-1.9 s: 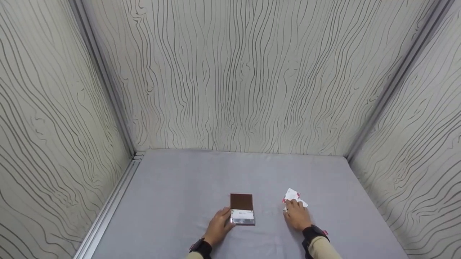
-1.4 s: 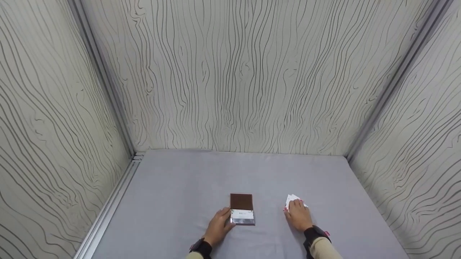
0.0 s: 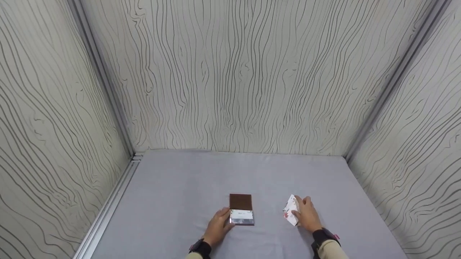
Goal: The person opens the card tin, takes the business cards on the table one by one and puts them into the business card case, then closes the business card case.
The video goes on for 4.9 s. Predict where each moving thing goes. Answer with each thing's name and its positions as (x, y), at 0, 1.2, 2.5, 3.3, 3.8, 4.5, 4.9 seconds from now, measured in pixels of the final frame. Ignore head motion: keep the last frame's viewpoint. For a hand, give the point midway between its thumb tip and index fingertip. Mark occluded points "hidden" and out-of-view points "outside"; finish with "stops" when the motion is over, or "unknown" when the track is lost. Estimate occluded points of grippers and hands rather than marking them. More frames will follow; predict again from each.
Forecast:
white card with red corners: (291, 210) (285, 210) (252, 206) (242, 209) (241, 211) stops
right hand: (299, 210) (299, 209) (265, 208) (255, 210) (254, 213) (253, 214) (249, 219)

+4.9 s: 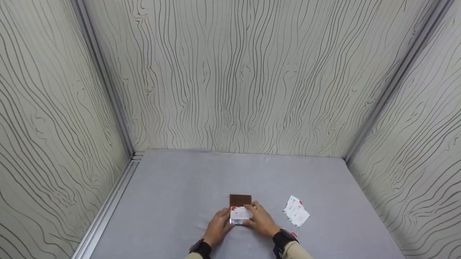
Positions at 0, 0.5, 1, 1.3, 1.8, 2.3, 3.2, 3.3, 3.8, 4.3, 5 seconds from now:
white card with leaf pattern: (300, 216) (300, 216) (300, 216) (300, 216) (300, 216) (300, 216) (294, 215) (294, 215) (295, 215) (294, 216) (280, 208)
right hand: (249, 219) (250, 222) (250, 221) (250, 222) (257, 222) (273, 220) (298, 222) (300, 223) (302, 223) (303, 214) (291, 206)

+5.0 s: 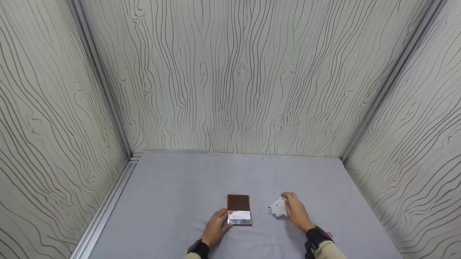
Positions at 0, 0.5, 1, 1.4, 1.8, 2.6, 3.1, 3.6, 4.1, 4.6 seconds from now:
white card with leaf pattern: (278, 207) (261, 205) (245, 206) (240, 212) stops
right hand: (289, 205) (273, 203) (260, 207) (253, 213) (254, 215) (254, 219) (255, 219) (280, 217) (297, 215) (298, 217)

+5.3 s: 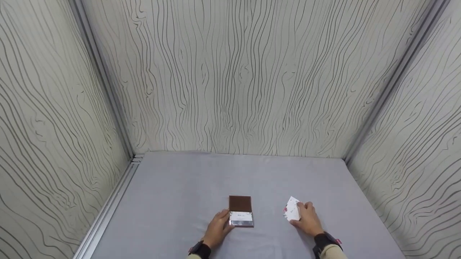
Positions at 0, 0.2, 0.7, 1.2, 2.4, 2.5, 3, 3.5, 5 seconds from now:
white card with leaf pattern: (293, 212) (293, 212) (293, 213) (292, 212) (262, 204) (257, 205) (243, 208) (241, 214) (241, 216)
right hand: (300, 218) (299, 218) (303, 212) (302, 211) (275, 208) (272, 209) (258, 212) (254, 215) (251, 221)

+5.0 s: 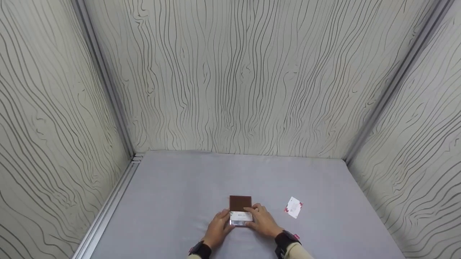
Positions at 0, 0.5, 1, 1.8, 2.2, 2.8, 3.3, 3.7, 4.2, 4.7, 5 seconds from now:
white card with red corners: (294, 207) (294, 207) (293, 205) (291, 216) (292, 223) (291, 222) (284, 215) (272, 211) (257, 205) (244, 209) (243, 212)
right hand: (252, 221) (279, 218) (293, 220) (294, 223) (297, 226) (297, 216) (291, 212) (281, 210) (270, 209) (257, 211) (254, 213)

